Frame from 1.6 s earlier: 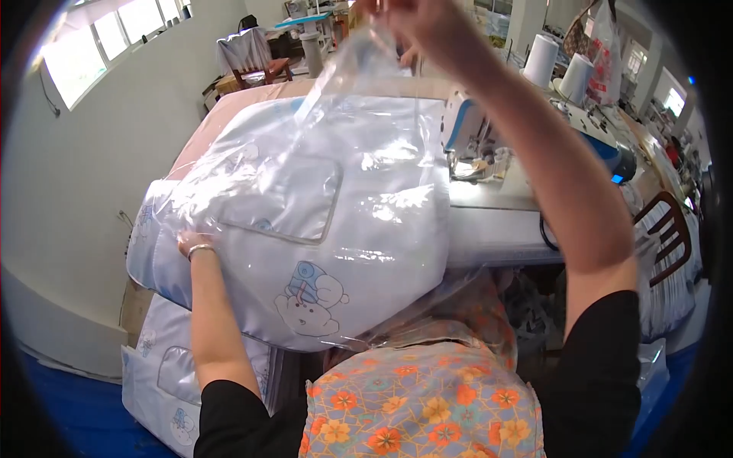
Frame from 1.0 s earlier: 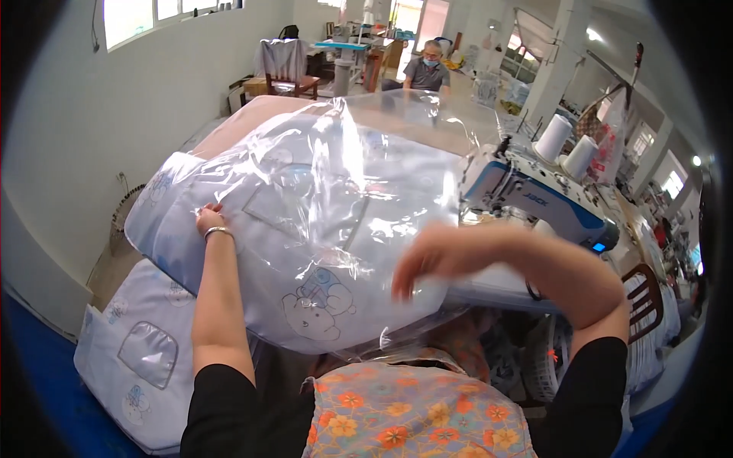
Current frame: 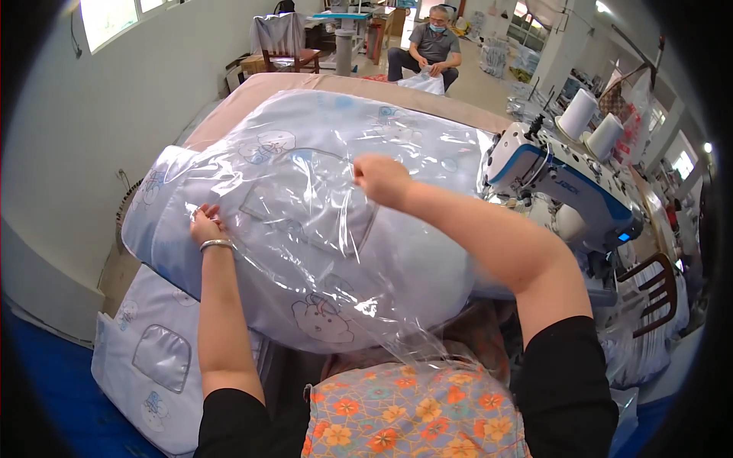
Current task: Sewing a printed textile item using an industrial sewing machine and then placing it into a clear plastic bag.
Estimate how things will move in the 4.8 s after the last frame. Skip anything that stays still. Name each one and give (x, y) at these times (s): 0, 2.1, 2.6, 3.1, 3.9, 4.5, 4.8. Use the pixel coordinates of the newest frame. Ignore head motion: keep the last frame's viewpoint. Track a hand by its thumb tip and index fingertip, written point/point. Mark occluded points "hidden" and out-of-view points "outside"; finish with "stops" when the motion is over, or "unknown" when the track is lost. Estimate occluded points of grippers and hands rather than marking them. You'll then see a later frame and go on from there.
clear plastic sheet: (332, 235) (622, 426) (617, 347) stops
clear plastic sheet: (275, 195) (358, 222) (332, 207) (337, 234) (391, 204) (430, 208) (430, 218)
left hand: (196, 209)/(205, 204) (288, 200)/(277, 192) (234, 201)/(225, 182) (220, 207)/(202, 203) (388, 142)/(382, 115) (351, 151)/(366, 145) (369, 153)/(367, 150)

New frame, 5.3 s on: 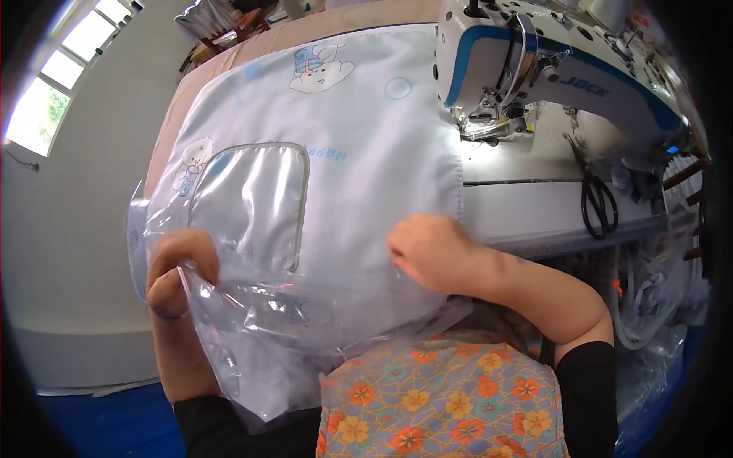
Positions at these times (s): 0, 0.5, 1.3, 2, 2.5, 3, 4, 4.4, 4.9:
white cartoon-printed fabric panel with pocket: (312, 183) (312, 183) (312, 183) (294, 195) (300, 263) (298, 240) (296, 255) (301, 256) (312, 267)
clear plastic sheet: (292, 321) (308, 192) (333, 159) (296, 160) (350, 273) (351, 254) (328, 264) (337, 261) (361, 278)
left hand: (187, 275)/(204, 273) (326, 78)/(319, 70) (398, 53)/(396, 54) (392, 55)/(380, 50) (410, 131)/(403, 123) (411, 92)/(421, 83) (425, 127)/(422, 122) (445, 158)/(443, 133) (473, 181)/(473, 158)
right hand: (397, 260)/(402, 248) (417, 179)/(427, 119) (407, 216)/(368, 203) (455, 209)/(431, 182) (478, 329)/(477, 325) (421, 213)/(404, 183) (459, 232)/(459, 224) (471, 248)/(461, 234) (497, 266)/(488, 261)

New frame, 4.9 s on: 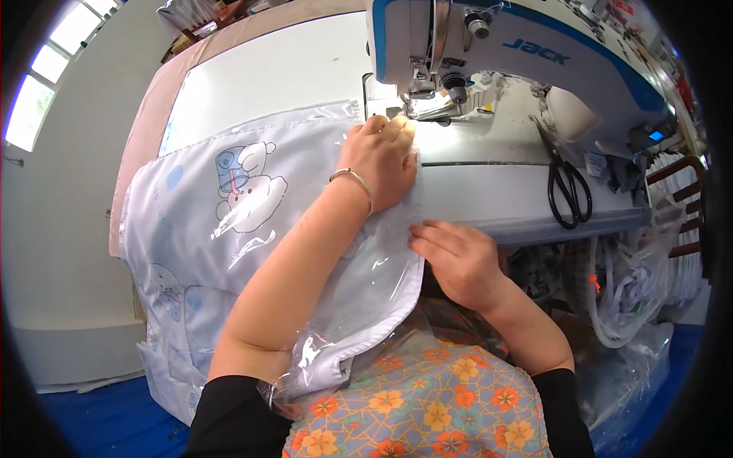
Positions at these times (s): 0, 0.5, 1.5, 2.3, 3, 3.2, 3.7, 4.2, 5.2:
white cartoon-printed fabric panel with pocket: (263, 252) (274, 238) (282, 251) (281, 196) (282, 159) (279, 166) (274, 161) (285, 140) (404, 164)
clear plastic sheet: (275, 258) (285, 245) (290, 255) (288, 205) (287, 170) (285, 176) (281, 174) (288, 150) (421, 175)
left hand: (409, 154)/(410, 129) (409, 143)/(409, 131) (402, 177)/(404, 136) (407, 177)/(415, 146) (413, 195)/(429, 161) (409, 210)/(414, 197) (410, 178)/(416, 148) (400, 171)/(407, 138) (456, 200)/(471, 181)
right hand: (433, 251)/(418, 244) (444, 232)/(428, 225) (420, 325)/(408, 315) (429, 255)/(411, 242) (425, 244)/(406, 230) (424, 249)/(408, 238) (429, 234)/(410, 221) (410, 243)/(389, 220) (634, 279)/(636, 278)

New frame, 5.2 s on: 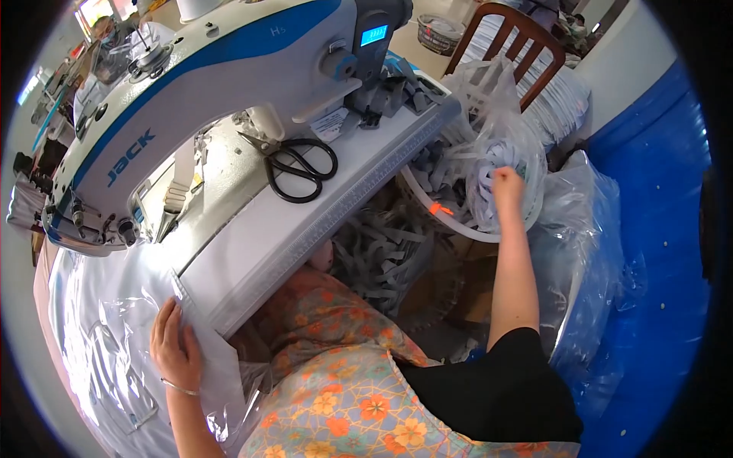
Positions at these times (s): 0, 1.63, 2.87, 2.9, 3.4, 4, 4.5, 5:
white cartoon-printed fabric panel with pocket: (132, 343) (98, 376) (109, 371) (109, 372) (110, 372) (106, 370) stops
clear plastic sheet: (137, 349) (105, 376) (117, 374) (117, 374) (118, 375) (113, 372) stops
gray ribbon strap: (491, 179) (120, 334) (122, 341) (122, 342) (124, 340) (121, 338) (94, 297) (94, 297)
left hand: (181, 331)/(177, 310) (121, 347)/(125, 346) (130, 306)/(130, 298) (131, 306)/(131, 298) (131, 305)/(129, 294) (138, 318)/(130, 300) (157, 332)/(142, 307) (137, 351)/(122, 329)
right hand: (488, 177)/(490, 172) (154, 348)/(135, 340) (151, 331)/(133, 317) (150, 330)/(131, 316) (153, 325)/(132, 305) (145, 292)/(135, 289) (168, 328)/(149, 324) (201, 362)/(177, 356)

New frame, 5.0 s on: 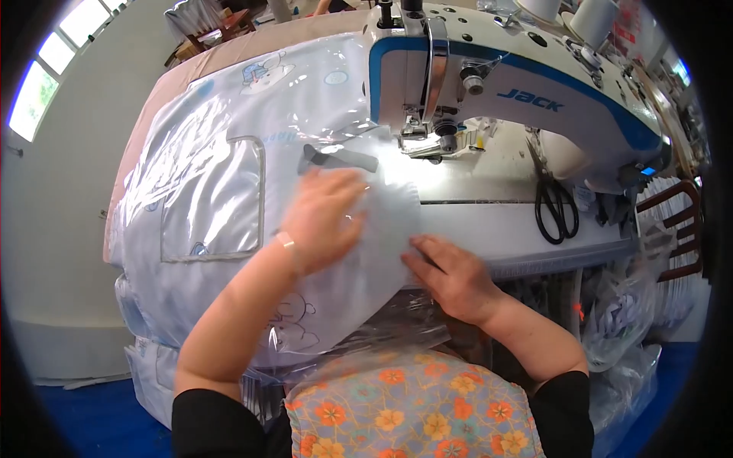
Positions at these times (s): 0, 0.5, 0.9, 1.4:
white cartoon-printed fabric panel with pocket: (266, 189) (239, 175) (223, 167) (252, 202)
clear plastic sheet: (275, 200) (252, 183) (238, 173) (266, 215)
left hand: (350, 212)/(353, 179) (259, 163)/(249, 128) (256, 175)/(249, 136) (263, 172)/(258, 136)
right hand: (419, 277)/(409, 256) (405, 216)/(381, 186) (281, 266)/(267, 243) (352, 371)/(343, 346)

